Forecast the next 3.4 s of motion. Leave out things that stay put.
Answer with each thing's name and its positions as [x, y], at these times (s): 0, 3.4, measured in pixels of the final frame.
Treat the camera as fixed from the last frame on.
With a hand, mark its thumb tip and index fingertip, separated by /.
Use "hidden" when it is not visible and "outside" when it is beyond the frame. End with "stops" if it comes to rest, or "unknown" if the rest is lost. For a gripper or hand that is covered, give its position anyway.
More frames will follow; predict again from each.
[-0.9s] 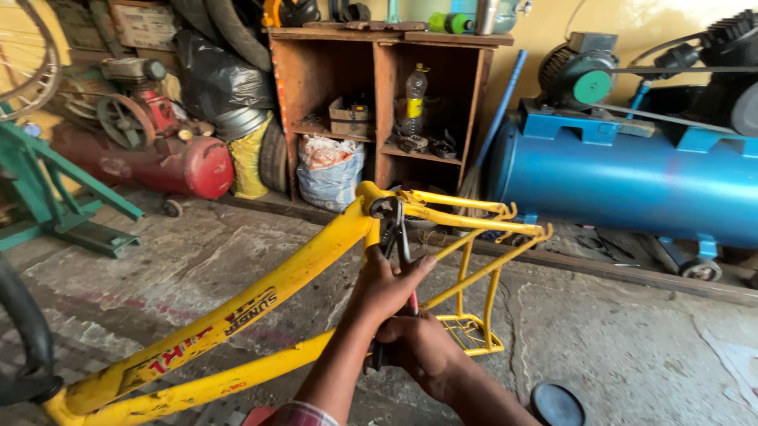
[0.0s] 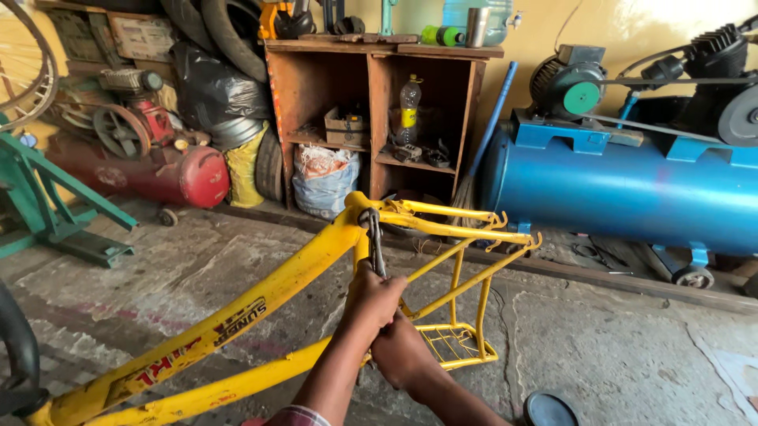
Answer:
left hand: [403, 278]/[381, 274] outside
right hand: [364, 327]/[366, 302] outside

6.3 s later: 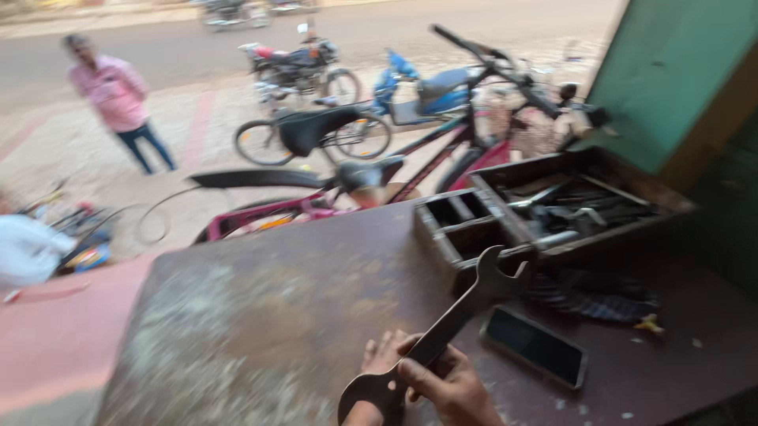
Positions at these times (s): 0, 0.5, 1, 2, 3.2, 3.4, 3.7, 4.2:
large double-ended spanner: [441, 335] outside hidden hidden hidden hidden hidden hidden
left hand: [407, 346]/[392, 320] outside unknown
right hand: [407, 362]/[402, 348] outside unknown

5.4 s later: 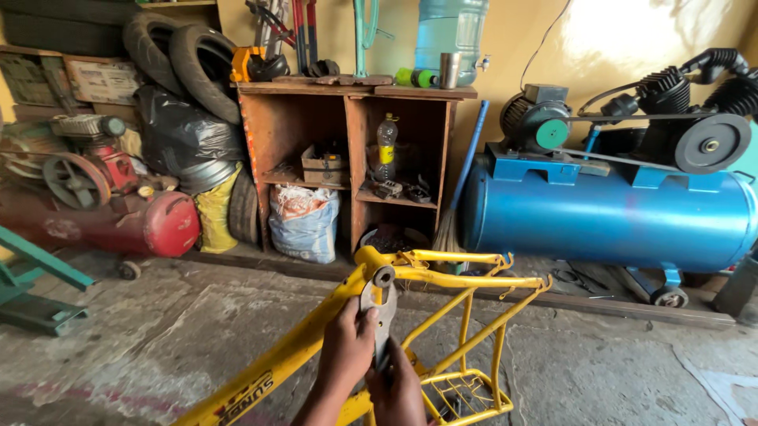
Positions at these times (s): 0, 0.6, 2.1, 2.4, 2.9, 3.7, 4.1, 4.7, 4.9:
yellow bicycle frame: [317, 329] [317, 329] [308, 319] [305, 317] [308, 312] [296, 333] [301, 337] [322, 329] [326, 320]
large double-ended spanner: [380, 343] [376, 360] [354, 353] [357, 351] [377, 347] [307, 271] [366, 170] [372, 174] [385, 180]
left hand: [372, 311]/[369, 301] [382, 301]/[378, 304] [355, 376]/[353, 393] [368, 368]/[364, 395] [392, 361]/[397, 365] [281, 288]/[274, 255] [383, 130]/[378, 80] [386, 44]/[391, 69] [411, 55]/[416, 79]
right hand: [368, 369]/[384, 336] [385, 335]/[376, 320] [379, 295]/[404, 256] [379, 292]/[397, 250] [388, 292]/[403, 247] [388, 276]/[386, 254] [375, 254]/[379, 264] [378, 260]/[385, 262] [382, 264]/[389, 269]

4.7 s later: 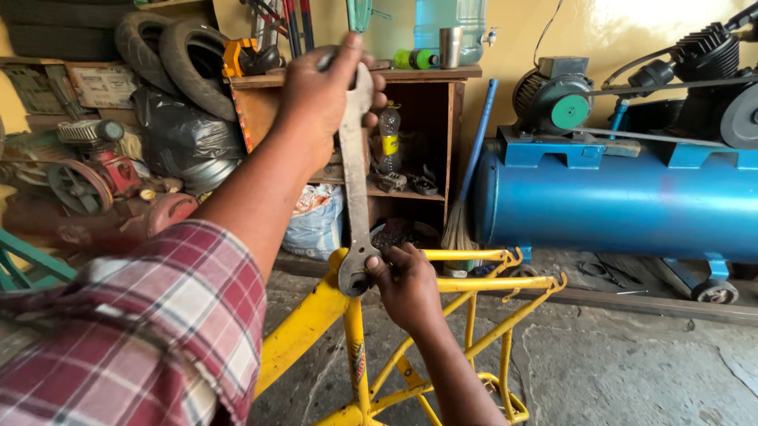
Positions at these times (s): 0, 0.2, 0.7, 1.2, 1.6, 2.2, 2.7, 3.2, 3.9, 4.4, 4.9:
yellow bicycle frame: [302, 331] [307, 316] [305, 309] [310, 304] [316, 301] [345, 298] [345, 304] [288, 316] stops
large double-ended spanner: [354, 172] [371, 177] [356, 172] [388, 179] [378, 179] [387, 188] [410, 189] [398, 199] [392, 196] [389, 210] [384, 199]
left hand: [354, 34]/[367, 60] [386, 43]/[398, 68] [335, 40]/[366, 56] [398, 57]/[417, 76] [383, 123]/[402, 149] [405, 228]/[409, 229] [415, 234]/[416, 234] [409, 247]/[415, 246] [414, 238]/[418, 248] [415, 243]/[421, 251] [417, 246]/[426, 266]
right hand: [371, 258]/[380, 260] [376, 262]/[385, 267] [380, 264]/[389, 261] [384, 271]/[390, 257] [388, 272]/[405, 272] [405, 278]/[415, 254] [418, 280]/[423, 265] [560, 41]/[501, 68] outside/[326, 68] [313, 24]/[304, 131] [312, 16]/[302, 67]

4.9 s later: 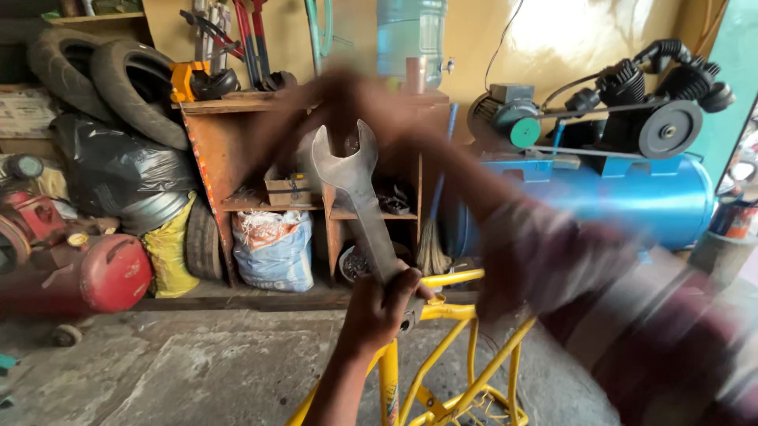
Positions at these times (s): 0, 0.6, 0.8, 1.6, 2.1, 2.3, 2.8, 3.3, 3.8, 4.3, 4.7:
yellow bicycle frame: [326, 385] [326, 385] [326, 385] [326, 385] [326, 385] [326, 385] [326, 385] [320, 403] [295, 416] [278, 407] outside
large double-ended spanner: [372, 231] [359, 237] [362, 243] [379, 271] [352, 276] [346, 283] [348, 301] [406, 336] hidden hidden hidden
left hand: [412, 277]/[420, 296] [407, 271]/[416, 287] [324, 247]/[349, 245] [385, 157]/[356, 148] [318, 176]/[318, 178] [296, 192]/[303, 189] [290, 208]/[295, 203] [326, 355]/[321, 351] [340, 381]/[325, 378] [274, 421]/[259, 417] outside
right hand: [322, 44]/[287, 94] [248, 101]/[263, 165] [243, 146]/[275, 150] [272, 183]/[308, 168] [238, 230]/[268, 185] [226, 243]/[253, 203] [226, 268]/[249, 227] [339, 239]/[389, 201] outside outside [341, 384]/[363, 367]

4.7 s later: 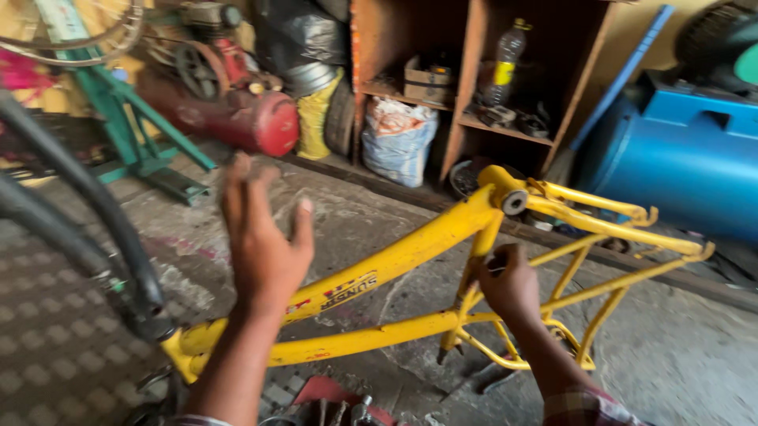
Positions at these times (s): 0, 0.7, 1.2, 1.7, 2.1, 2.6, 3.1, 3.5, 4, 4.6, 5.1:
yellow bicycle frame: [397, 260] [382, 238] [311, 206] [326, 216] [429, 213] [438, 227] [424, 227] [323, 215] [309, 250] [428, 167] [446, 154]
left hand: [303, 206]/[272, 177] [156, 228]/[159, 242] outside [40, 221]/[17, 260] [264, 164]/[233, 191] [345, 185]/[320, 212] [255, 239]/[240, 271] [106, 241]/[106, 264] [300, 198]/[296, 230] [539, 194]/[518, 224] [556, 215]/[541, 220]
right hand: [474, 259]/[496, 256] [390, 233]/[398, 232] [328, 197]/[339, 187] [261, 348]/[254, 294] [263, 339]/[279, 257] [284, 316]/[298, 264] [364, 249]/[389, 237] [288, 247]/[324, 211] [349, 229]/[338, 211] [473, 281]/[495, 226] [573, 224]/[564, 216]

